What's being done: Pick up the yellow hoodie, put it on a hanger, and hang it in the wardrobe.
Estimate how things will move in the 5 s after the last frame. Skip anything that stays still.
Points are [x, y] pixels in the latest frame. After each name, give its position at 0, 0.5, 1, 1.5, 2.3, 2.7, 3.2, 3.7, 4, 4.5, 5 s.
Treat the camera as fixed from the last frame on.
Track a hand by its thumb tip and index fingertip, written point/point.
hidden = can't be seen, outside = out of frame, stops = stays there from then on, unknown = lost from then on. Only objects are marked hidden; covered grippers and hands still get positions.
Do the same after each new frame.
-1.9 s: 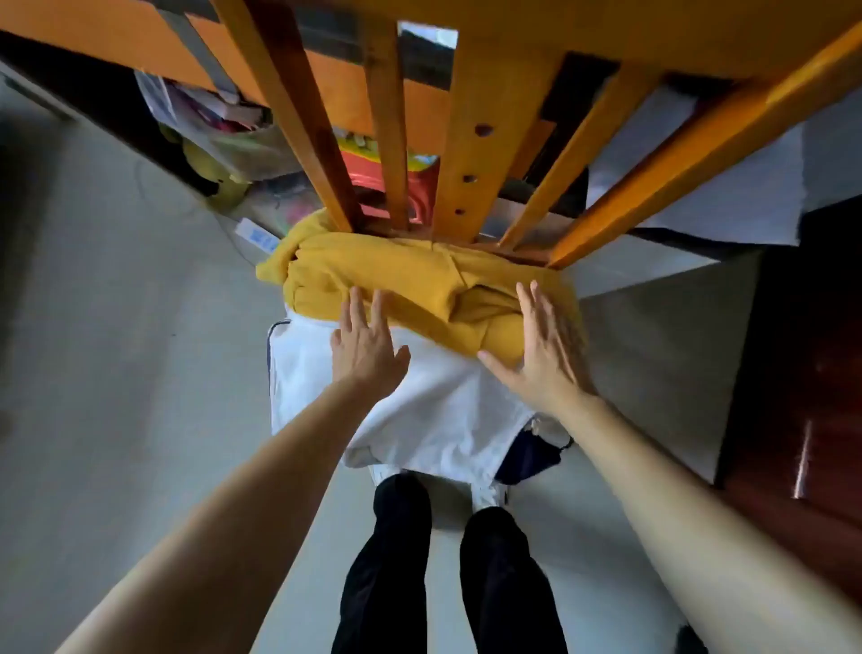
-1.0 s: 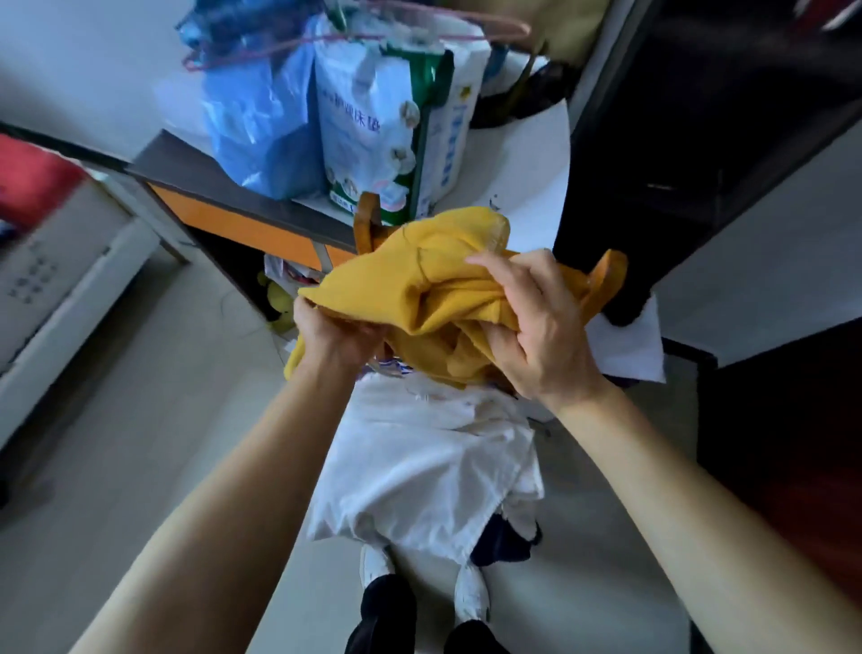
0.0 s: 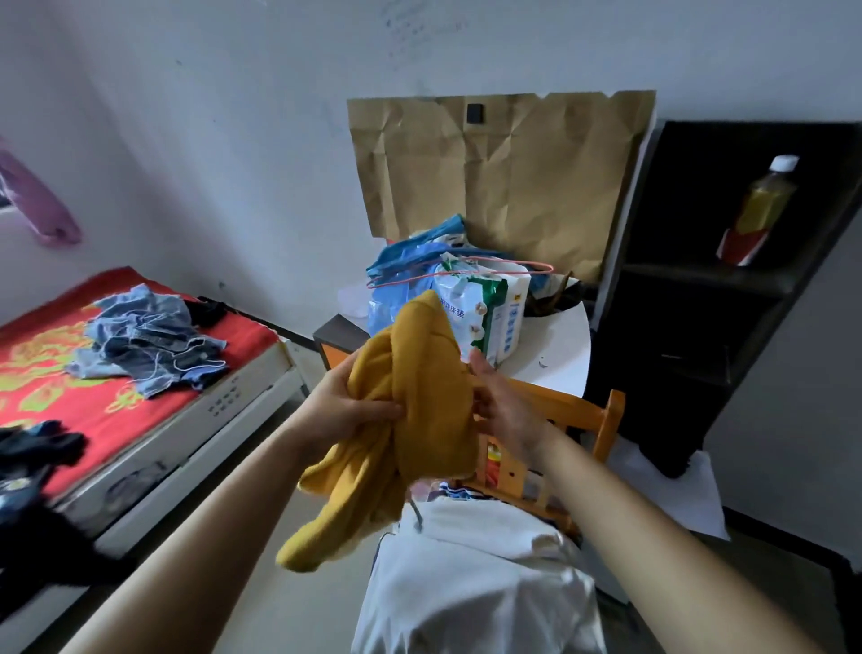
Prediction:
yellow hoodie: [404, 411] [376, 447] [296, 508] outside outside hidden hidden hidden hidden hidden hidden
left hand: [404, 413]/[395, 358] [293, 423]/[285, 388] [160, 513]/[159, 491] outside unknown
right hand: [464, 355]/[444, 357] [466, 431]/[471, 387] [377, 407]/[372, 416] outside outside unknown

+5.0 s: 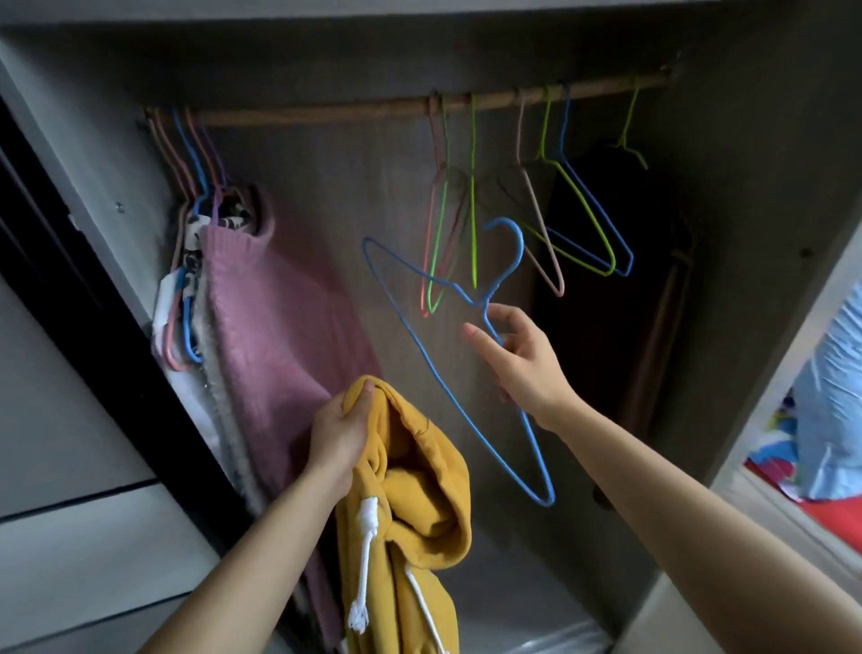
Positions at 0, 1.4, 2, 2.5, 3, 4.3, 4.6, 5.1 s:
yellow hoodie: [404, 519] [450, 505] [435, 508] [420, 506] [447, 500] [469, 506] [476, 494] [474, 489]
blue wire hanger: [465, 357] [535, 442] [548, 483] [557, 456] [518, 492] [567, 465] [582, 463] [552, 452]
left hand: [364, 379]/[375, 391] [403, 387]/[406, 380] [412, 395]/[430, 376] [389, 370]/[407, 357] [457, 364]/[475, 355] [455, 408]/[458, 380] [473, 388]/[480, 386] [468, 353]/[475, 369]
right hand: [467, 323]/[478, 315] [550, 370]/[523, 383] [563, 435]/[549, 455] [562, 396]/[553, 424] [497, 433]/[498, 465] [573, 399]/[570, 440] [600, 379]/[591, 412] [582, 392]/[573, 426]

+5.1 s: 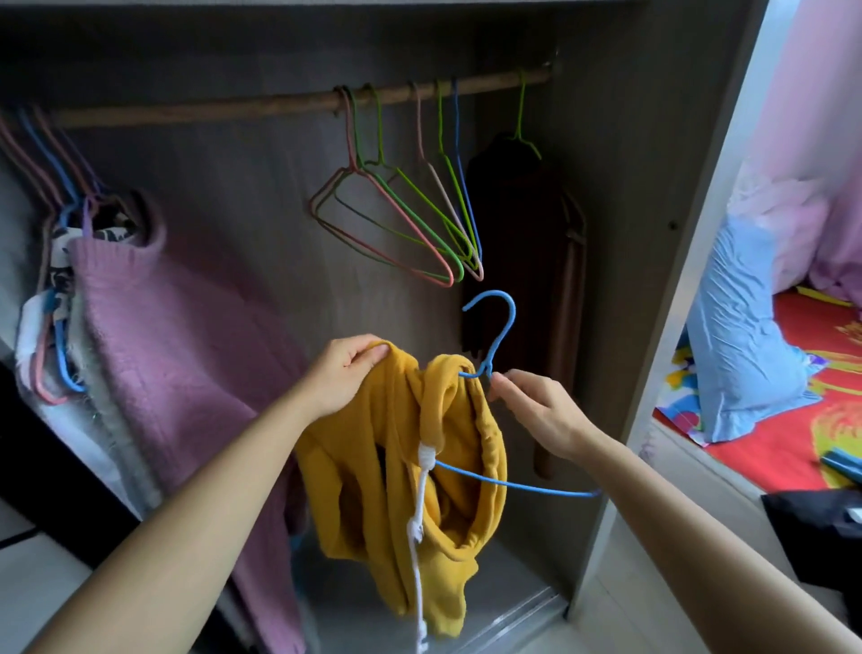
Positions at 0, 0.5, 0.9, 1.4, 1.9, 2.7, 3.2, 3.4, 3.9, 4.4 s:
yellow hoodie: [401, 479] [387, 503] [404, 500] [404, 479] [406, 503] [430, 495] [407, 506] [414, 527] [449, 523] [448, 516]
blue wire hanger: [478, 432] [460, 447] [441, 394] [426, 365] [390, 394] [382, 401] [359, 404] [372, 449] [420, 444] [433, 419]
left hand: [385, 346]/[394, 361] [445, 369]/[445, 360] [424, 359]/[415, 340] [395, 335]/[386, 319] [371, 395]/[366, 372] [383, 369]/[367, 395] [366, 379]/[348, 406] [390, 443]/[365, 455] [423, 447]/[419, 413] [437, 421]/[425, 377]
right hand: [492, 370]/[490, 403] [469, 385]/[461, 416] [496, 409]/[545, 366] [510, 459]/[502, 448] [562, 396]/[568, 413] [570, 374]/[573, 379] [572, 395]/[576, 392] [562, 379]/[559, 374] [514, 358]/[528, 377] [487, 349]/[493, 360]

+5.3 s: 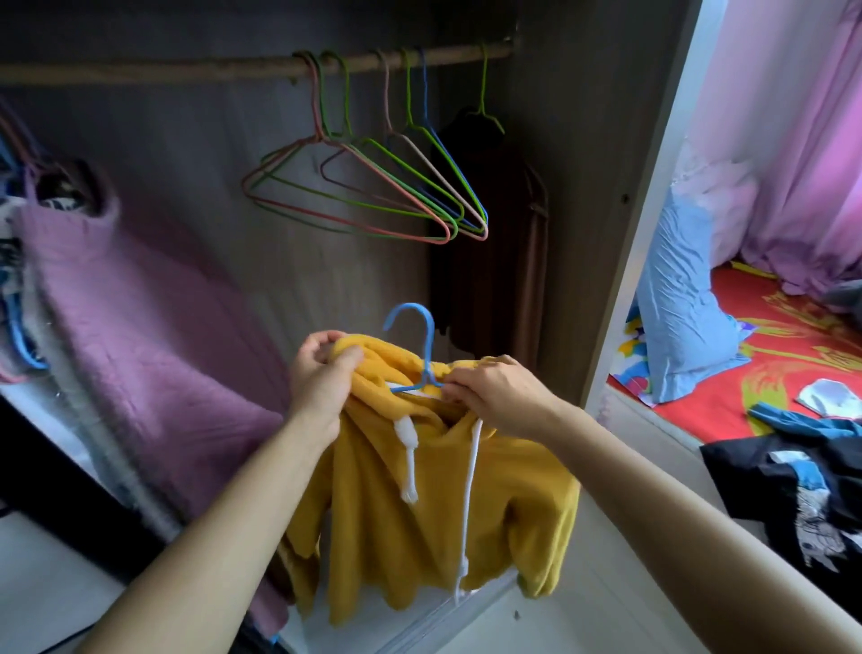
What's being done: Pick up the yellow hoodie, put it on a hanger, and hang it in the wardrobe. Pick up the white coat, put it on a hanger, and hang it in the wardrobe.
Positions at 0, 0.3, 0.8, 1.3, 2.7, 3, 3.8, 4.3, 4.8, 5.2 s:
yellow hoodie: [424, 479] [412, 474] [450, 465] [430, 451] [273, 297] [299, 308] [299, 308] hidden hidden hidden
blue wire hanger: [428, 388] [433, 356] [429, 336] [398, 281] [216, 146] [222, 156] hidden hidden hidden hidden
left hand: [357, 349]/[342, 339] [328, 312]/[345, 337] [355, 341]/[368, 352] [326, 323]/[334, 318] [121, 155]/[109, 133] [193, 141]/[188, 121] [502, 317]/[491, 285] [738, 488]/[745, 439] unknown
right hand: [445, 385]/[447, 388] [451, 352]/[454, 362] [454, 325]/[452, 326] [422, 277]/[421, 299] [238, 172]/[243, 181] [323, 198]/[326, 189] [624, 323]/[643, 294] outside unknown

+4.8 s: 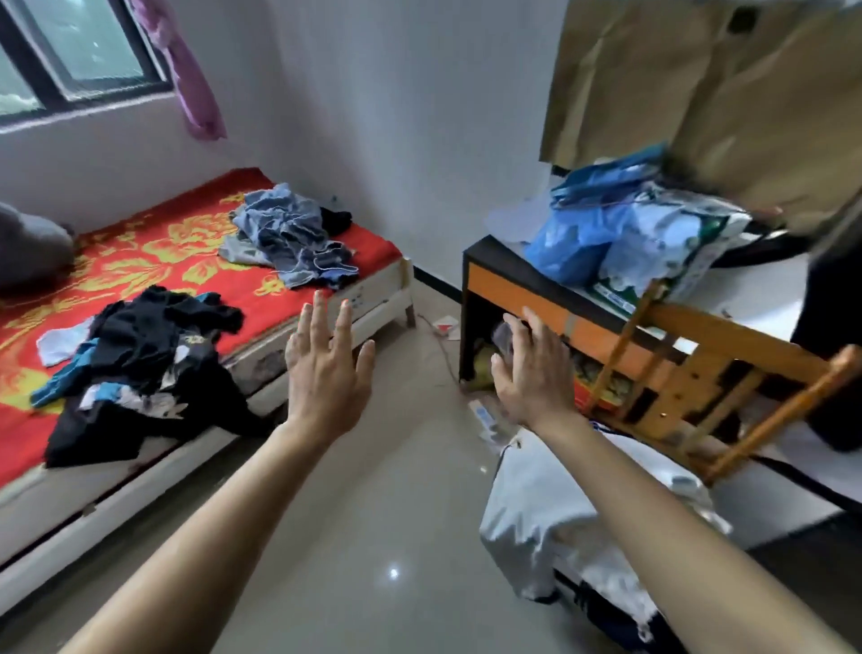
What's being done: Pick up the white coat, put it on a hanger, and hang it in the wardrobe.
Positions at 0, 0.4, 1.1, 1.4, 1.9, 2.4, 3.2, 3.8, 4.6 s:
white coat with navy collar: [579, 519] [579, 519] [579, 519] [579, 519] [567, 564] [599, 525] [593, 553] [620, 564] [578, 418]
left hand: [367, 347]/[342, 305] [595, 379]/[583, 338] [602, 443]/[591, 418] [570, 457]/[541, 444] [531, 453]/[536, 462] [627, 456]/[627, 446] [559, 442]/[571, 448] [552, 500]/[554, 499] [612, 309]/[603, 271]
right hand: [497, 358]/[511, 321] [722, 419]/[747, 395] [698, 511]/[727, 506] [647, 491]/[678, 474] [634, 494]/[640, 483] [687, 515]/[694, 501] [658, 534]/[671, 527] [623, 509]/[613, 497] [652, 274]/[673, 271]

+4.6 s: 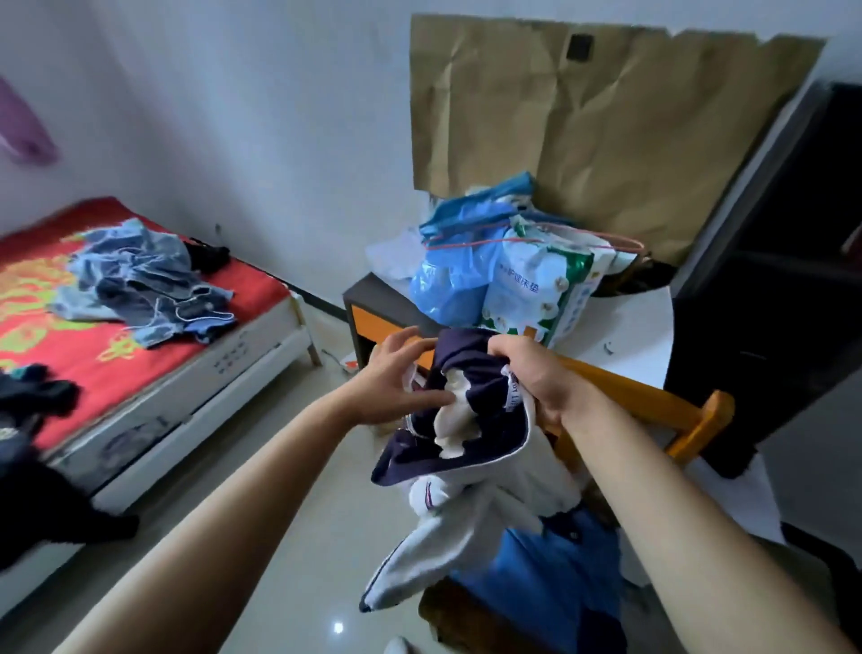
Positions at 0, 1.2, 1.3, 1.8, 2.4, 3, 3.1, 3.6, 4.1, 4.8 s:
white coat with navy collar: [471, 472] outside outside hidden hidden hidden hidden hidden hidden hidden
right hand: [484, 357]/[507, 351] outside outside unknown

